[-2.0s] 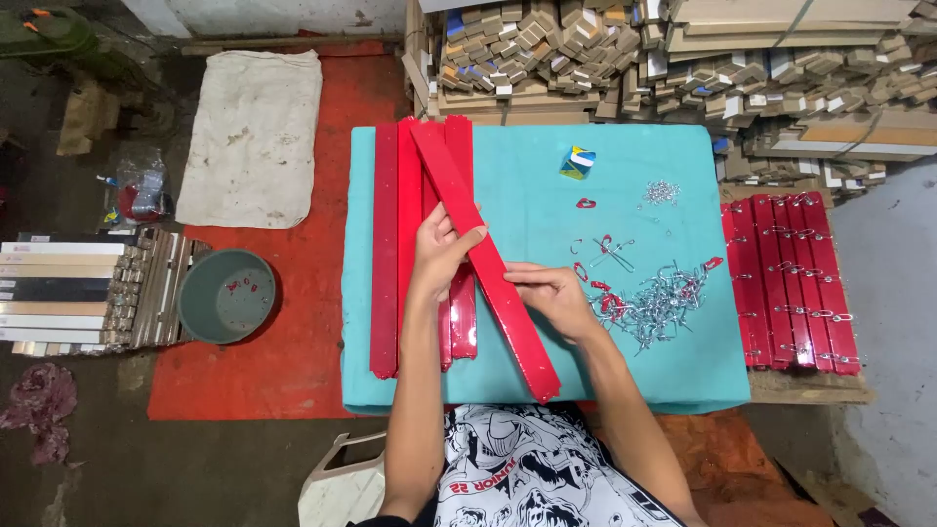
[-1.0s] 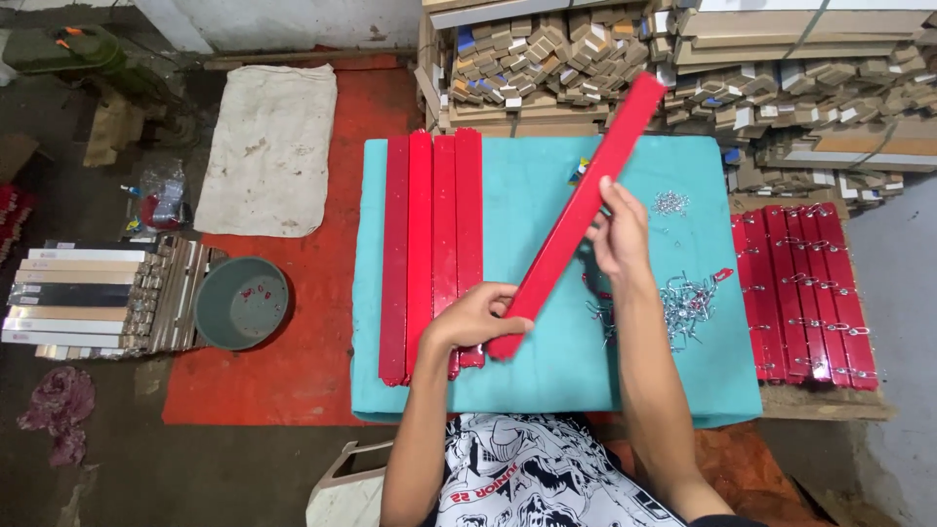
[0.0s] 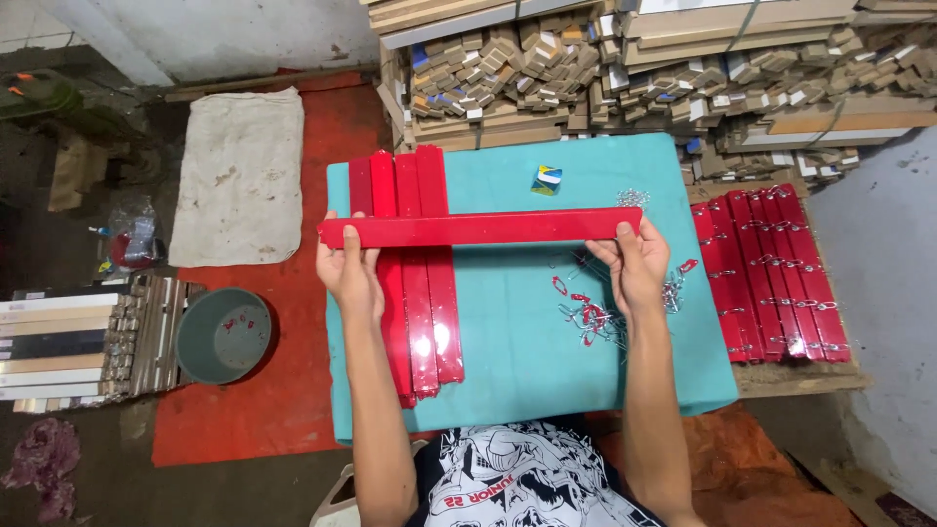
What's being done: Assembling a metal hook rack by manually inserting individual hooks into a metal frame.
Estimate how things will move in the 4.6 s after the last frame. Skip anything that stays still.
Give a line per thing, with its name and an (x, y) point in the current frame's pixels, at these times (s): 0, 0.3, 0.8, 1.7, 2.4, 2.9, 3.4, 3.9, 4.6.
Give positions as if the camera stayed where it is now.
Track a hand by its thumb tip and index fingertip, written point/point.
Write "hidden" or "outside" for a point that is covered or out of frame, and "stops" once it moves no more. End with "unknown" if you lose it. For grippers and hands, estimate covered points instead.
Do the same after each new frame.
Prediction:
long red rack bar: (480, 228) (504, 228) (510, 233) (505, 243) (510, 240) (509, 236) (515, 241) (512, 258) (502, 262)
left hand: (350, 227)/(330, 214) (393, 227)/(358, 216) (414, 233)/(376, 221) (386, 257)/(362, 214) (388, 237)/(344, 226) (458, 227)/(403, 193) (522, 242)/(515, 228) (519, 269)/(514, 242) (513, 268)/(510, 250)
right hand: (623, 226)/(621, 217) (642, 230)/(640, 216) (639, 233)/(640, 218) (634, 251)/(644, 234) (642, 236)/(638, 231) (650, 230)/(635, 230) (647, 230)/(634, 231) (641, 231)/(629, 237) (657, 197)/(646, 191)

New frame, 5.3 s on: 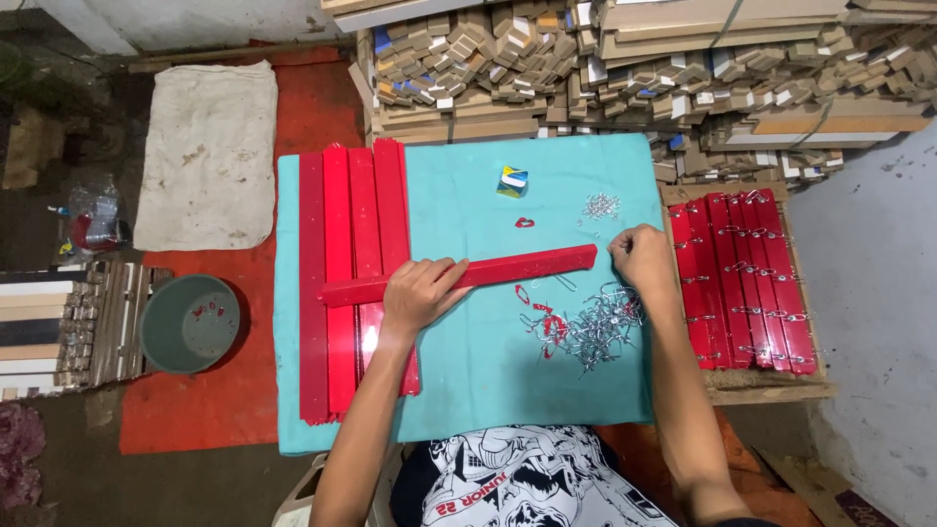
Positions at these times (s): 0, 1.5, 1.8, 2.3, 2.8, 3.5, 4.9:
small metal screw eye: (611, 247) (557, 250) (556, 251) (555, 249) (554, 250) (553, 252) hidden
right hand: (614, 249)/(613, 251) (562, 251)/(556, 254) (560, 247)/(555, 253) (561, 246)/(557, 253) (556, 246)/(554, 254) (563, 255)/(555, 246) (557, 259)/(570, 264)

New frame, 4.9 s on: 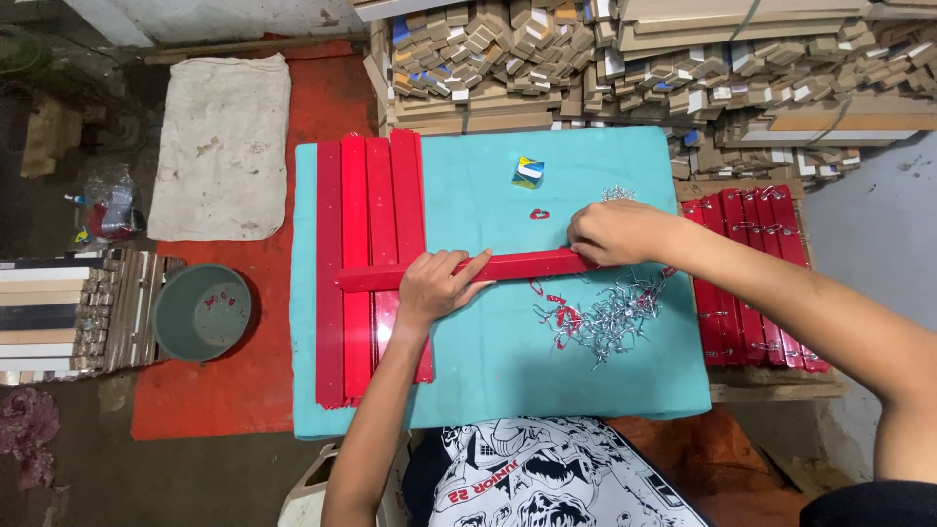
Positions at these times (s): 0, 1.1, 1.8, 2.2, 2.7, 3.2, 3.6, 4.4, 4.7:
right hand: (574, 250)/(586, 256) (587, 239)/(574, 238) (578, 246)/(585, 249) (598, 240)/(582, 238) (583, 253)/(585, 256) (576, 260)/(579, 257) (598, 247)/(584, 252) (578, 249)/(579, 256) (575, 244)/(579, 251)

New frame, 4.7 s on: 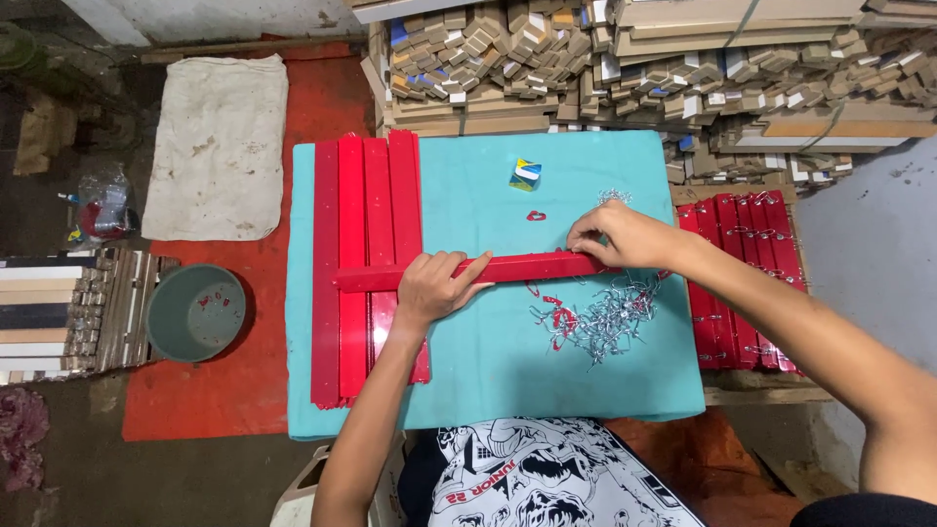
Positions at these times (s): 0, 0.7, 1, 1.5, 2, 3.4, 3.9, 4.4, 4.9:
right hand: (572, 247)/(575, 255) (576, 246)/(572, 250) (579, 239)/(561, 223) (589, 228)/(573, 242) (591, 240)/(576, 250) (585, 242)/(576, 248) (575, 256)/(572, 264) (597, 243)/(587, 242) (586, 246)/(580, 253)

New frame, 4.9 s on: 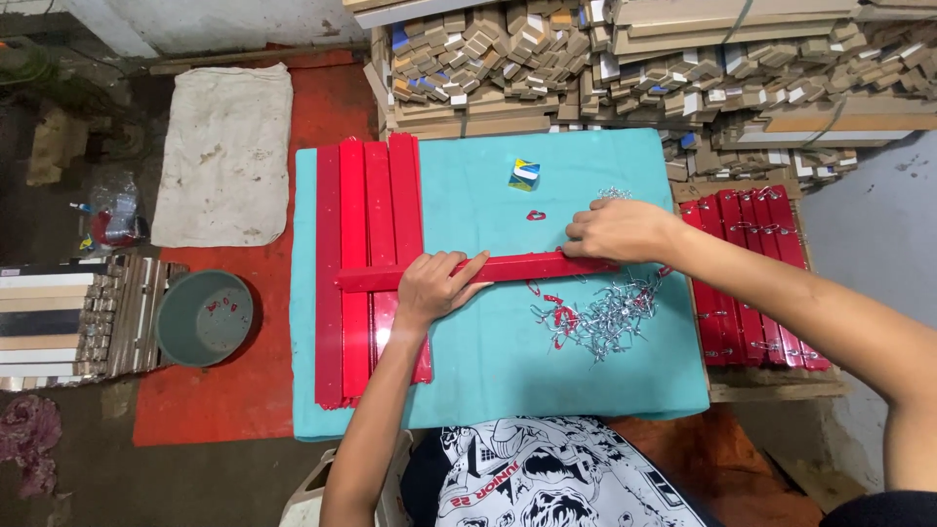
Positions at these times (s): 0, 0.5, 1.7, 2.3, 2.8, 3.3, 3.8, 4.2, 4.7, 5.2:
metal wire hook: hidden hidden hidden (575, 273) (608, 257) (596, 240) (596, 241) (602, 268) (611, 242) (585, 222)
small red plastic clip: hidden hidden hidden hidden (598, 262) (593, 246) (593, 247) (588, 272) (591, 294) (591, 294)
right hand: (587, 241)/(581, 248) (571, 251)/(585, 261) (583, 235)/(594, 242) (582, 282)/(586, 282) (628, 261)/(625, 259) (621, 245)/(616, 243) (619, 242)/(615, 241) (614, 275)/(619, 275) (626, 251)/(633, 257) (609, 222)/(598, 220)

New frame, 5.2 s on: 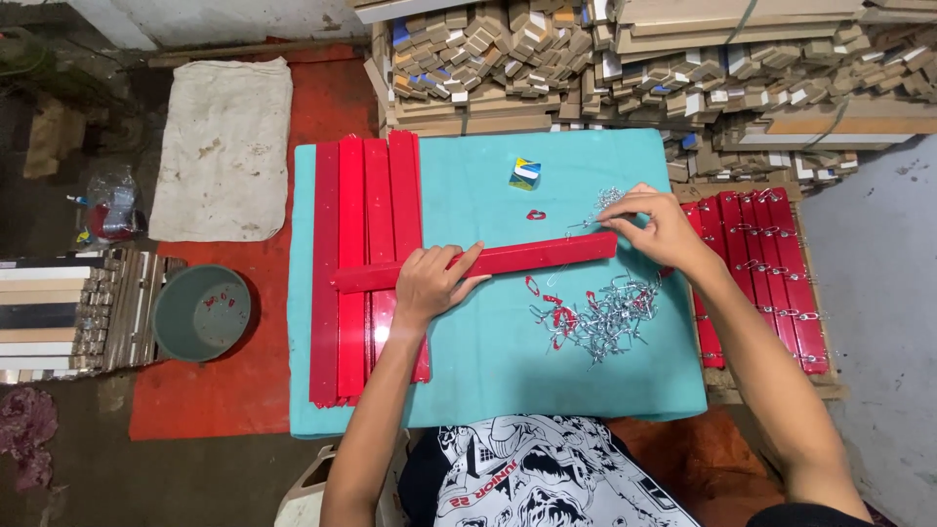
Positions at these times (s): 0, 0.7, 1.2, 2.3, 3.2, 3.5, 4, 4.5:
metal wire hook: (584, 224) (579, 230) (575, 238) (569, 228) (567, 245) (533, 237) (560, 223) (599, 234)
right hand: (608, 224)/(597, 222) (605, 227)/(593, 227) (588, 251)/(581, 252) (561, 213)/(559, 221) (565, 259)/(569, 260) (516, 245)/(522, 244) (544, 204)/(551, 208) (621, 237)/(622, 234)

